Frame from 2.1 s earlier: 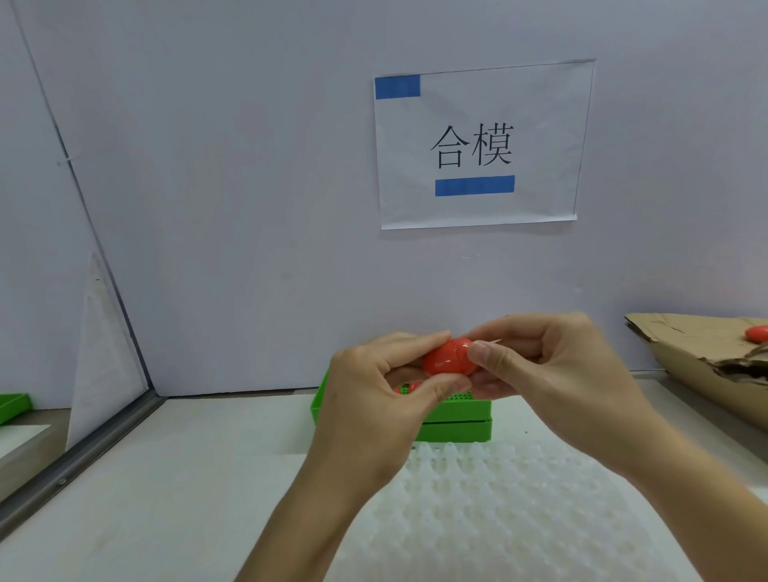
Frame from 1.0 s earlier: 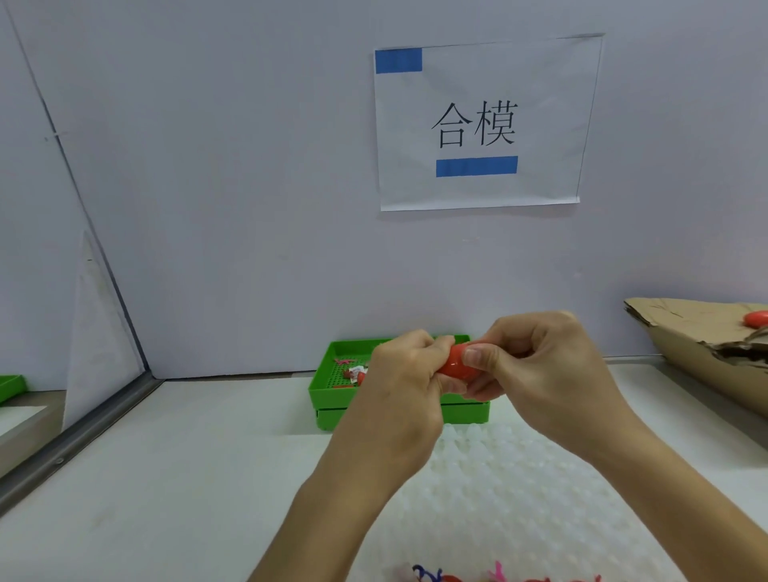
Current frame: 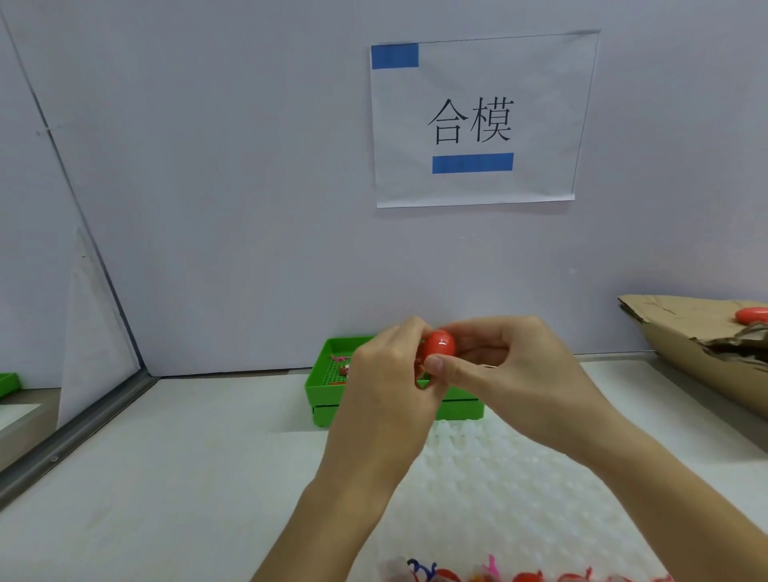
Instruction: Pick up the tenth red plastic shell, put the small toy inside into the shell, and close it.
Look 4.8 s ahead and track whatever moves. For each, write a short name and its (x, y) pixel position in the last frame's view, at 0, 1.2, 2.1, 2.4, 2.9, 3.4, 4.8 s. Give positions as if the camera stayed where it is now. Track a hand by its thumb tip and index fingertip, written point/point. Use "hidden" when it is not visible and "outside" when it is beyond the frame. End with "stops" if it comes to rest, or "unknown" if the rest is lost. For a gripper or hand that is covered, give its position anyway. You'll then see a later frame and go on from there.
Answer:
red plastic egg shell: (437, 348) (450, 346) (455, 354) (448, 361) (428, 349) (443, 362) (458, 366)
left hand: (454, 354)/(444, 347) (442, 355)/(444, 326) (456, 370)/(465, 322) (435, 359)/(457, 319) (421, 331)/(437, 340) (431, 331)/(465, 364) (488, 389)/(456, 368)
right hand: (424, 362)/(421, 349) (451, 363)/(430, 334) (451, 341)/(417, 356) (444, 353)/(418, 356) (463, 322)/(425, 378) (430, 384)/(417, 351) (426, 360)/(423, 382)

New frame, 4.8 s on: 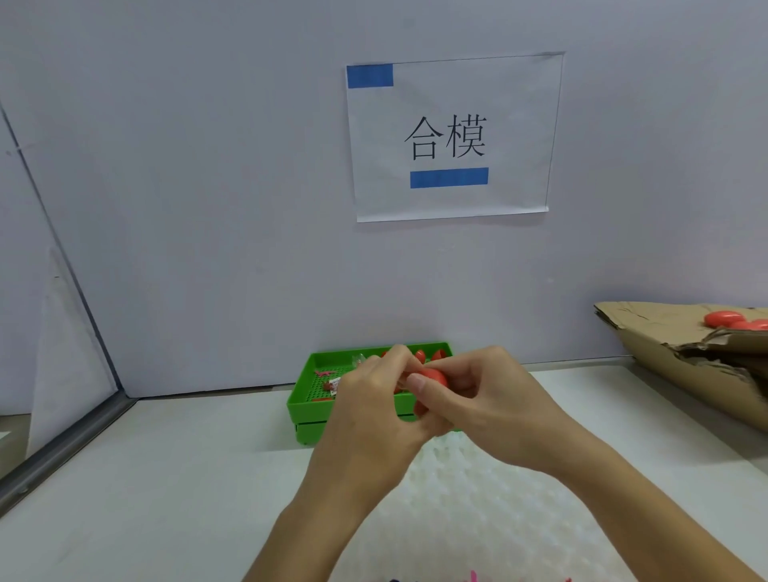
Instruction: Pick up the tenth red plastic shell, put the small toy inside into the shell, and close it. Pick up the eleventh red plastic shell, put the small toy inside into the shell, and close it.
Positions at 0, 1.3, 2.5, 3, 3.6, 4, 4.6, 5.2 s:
red plastic egg shell: (430, 384) (595, 312) (708, 320) (708, 320) (708, 320) (698, 323) (679, 270) (414, 345)
left hand: (464, 403)/(434, 383) (439, 391)/(395, 331) (377, 443)/(382, 440) (373, 443)/(378, 441) (374, 455)/(382, 447) (375, 468)/(396, 436) (369, 471)/(384, 464) (378, 438)/(382, 432)
right hand: (404, 375)/(401, 398) (585, 313)/(580, 313) (584, 428)/(565, 431) (578, 429)/(558, 427) (701, 235)/(654, 230) (742, 327)/(688, 314) (684, 289)/(676, 286) (409, 363)/(429, 357)

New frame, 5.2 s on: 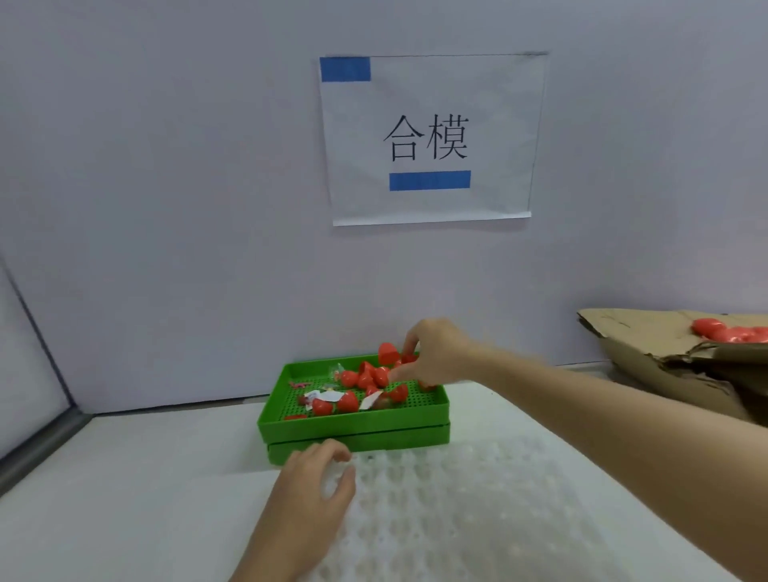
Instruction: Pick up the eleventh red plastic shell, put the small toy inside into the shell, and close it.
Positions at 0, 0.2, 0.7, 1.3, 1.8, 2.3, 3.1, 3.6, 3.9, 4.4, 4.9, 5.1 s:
red plastic egg shell: (392, 355) (386, 350) (395, 370) stops
small red toy: hidden hidden hidden hidden (709, 315) (409, 350) (409, 406) (409, 406) (409, 406) (409, 406) hidden hidden
bunch of closed red plastic eggs: (731, 332) (731, 332) (731, 332) (731, 332) (731, 332) (731, 332) (731, 332) outside outside outside outside hidden
left hand: (353, 459)/(358, 453) (350, 456)/(353, 453) (348, 472)/(352, 467) (350, 493)/(375, 451) (351, 487)/(368, 458) (349, 474)/(356, 465) unknown
right hand: (387, 376)/(408, 369) (393, 375)/(397, 348) (625, 293)/(608, 298) (698, 341)/(693, 337) (703, 339)/(712, 333) (420, 350)/(409, 330) (720, 298)/(719, 310) (748, 327)/outside (734, 303)/(716, 315) (676, 252)/(641, 248) (526, 434)/(500, 436) (551, 461)/(528, 446)

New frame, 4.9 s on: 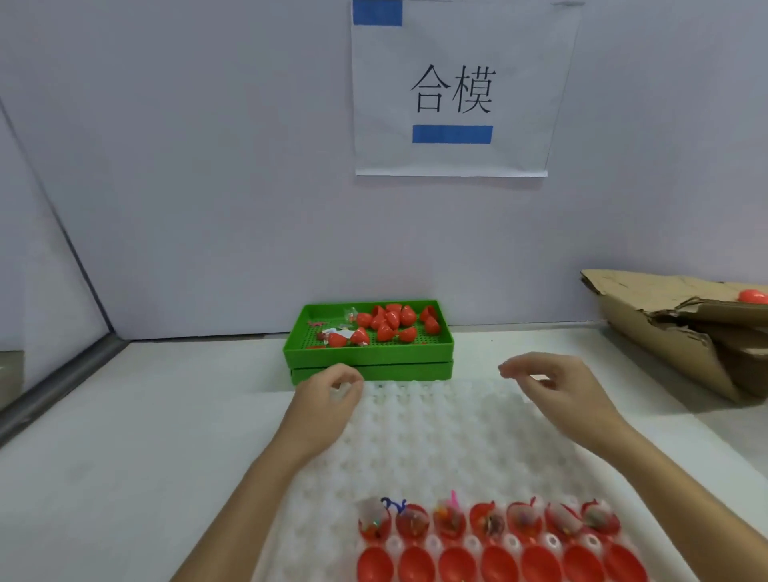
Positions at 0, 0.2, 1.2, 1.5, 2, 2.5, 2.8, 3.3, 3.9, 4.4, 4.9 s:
red plastic egg shell: (374, 528) (374, 528) (371, 527) (372, 525) (382, 473) (383, 443) (408, 445) (416, 458) (414, 452) (398, 436) (387, 421)
small blue toy with clear packet: (376, 512) (376, 512) (370, 508) (370, 506) (361, 454) (368, 431) (391, 433) (402, 446) (402, 442) (387, 425) (375, 423)
left hand: (359, 380)/(366, 382) (360, 378)/(366, 376) (372, 552)/(402, 497) (363, 541)/(397, 488) (376, 481)/(381, 454) (382, 446)/(375, 419) (407, 453)/(388, 395) (419, 464)/(403, 404) (415, 461)/(410, 438) (395, 442)/(393, 435) (386, 430)/(387, 436)
right hand: (522, 372)/(499, 371) (541, 396)/(522, 382) (554, 394)/(531, 381) (554, 394)/(532, 384) (557, 394)/(533, 382) (507, 363)/(492, 364) (418, 384)/(391, 398) (392, 424)/(398, 440) (394, 421)/(398, 436) (418, 406)/(404, 388) (404, 441)/(392, 425)

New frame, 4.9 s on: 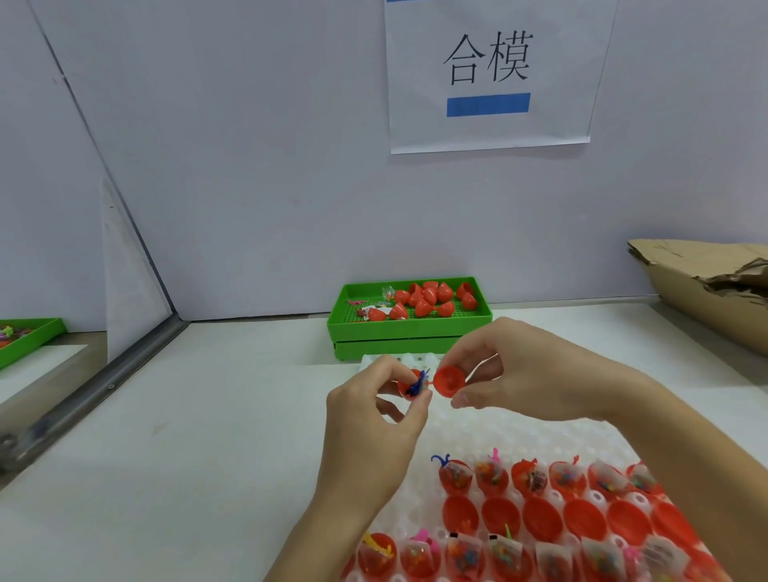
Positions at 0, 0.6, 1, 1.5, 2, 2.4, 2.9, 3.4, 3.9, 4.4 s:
red plastic egg shell: (430, 383) (436, 388) (438, 383) (438, 383) (426, 384) (447, 396) (448, 396) (442, 393) (440, 391) (427, 369)
small blue toy with clear packet: (418, 384) (422, 384) (417, 380) (418, 380) (417, 379) (437, 389) (441, 391) (433, 386) (431, 387) (414, 376)
left hand: (430, 386)/(431, 389) (443, 392)/(434, 376) (439, 385)/(435, 377) (443, 388)/(429, 372) (445, 385)/(412, 359) (458, 402)/(422, 356) (459, 401)/(426, 366) (448, 395)/(446, 379) (445, 391)/(443, 382) (426, 381)/(422, 381)
right hand: (447, 396)/(435, 382) (425, 366)/(414, 369) (442, 356)/(427, 348) (438, 368)/(418, 380) (432, 372)/(416, 384) (431, 358)/(410, 370) (435, 366)/(428, 378) (431, 364)/(431, 382) (425, 362)/(426, 377) (443, 360)/(426, 354)

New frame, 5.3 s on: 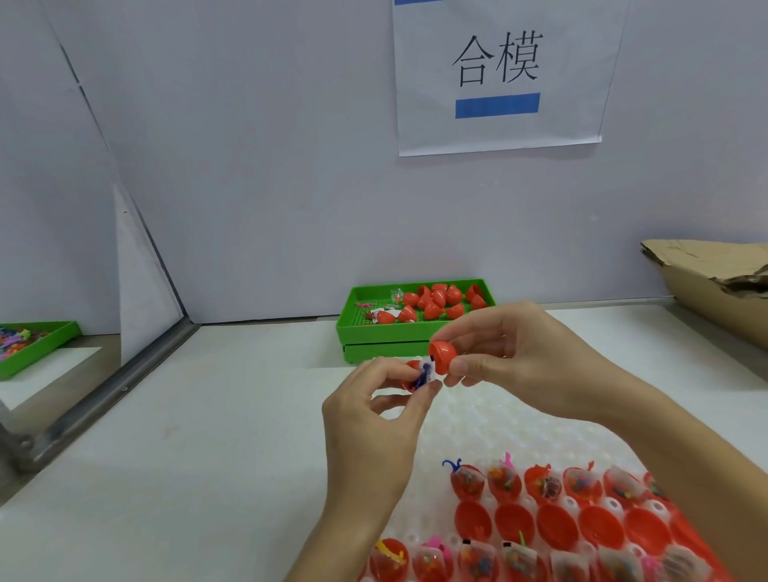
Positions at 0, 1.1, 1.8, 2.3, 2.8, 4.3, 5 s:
left hand: (437, 380)/(430, 376) (447, 387)/(444, 363) (448, 388)/(441, 358) (439, 382)/(440, 360) (430, 374)/(433, 370) (432, 380)/(422, 347) (412, 374)/(418, 367)
right hand: (447, 363)/(432, 344) (456, 363)/(437, 353) (448, 370)/(433, 355) (445, 380)/(427, 361) (443, 377)/(428, 362) (438, 375)/(430, 356) (429, 386)/(422, 362)

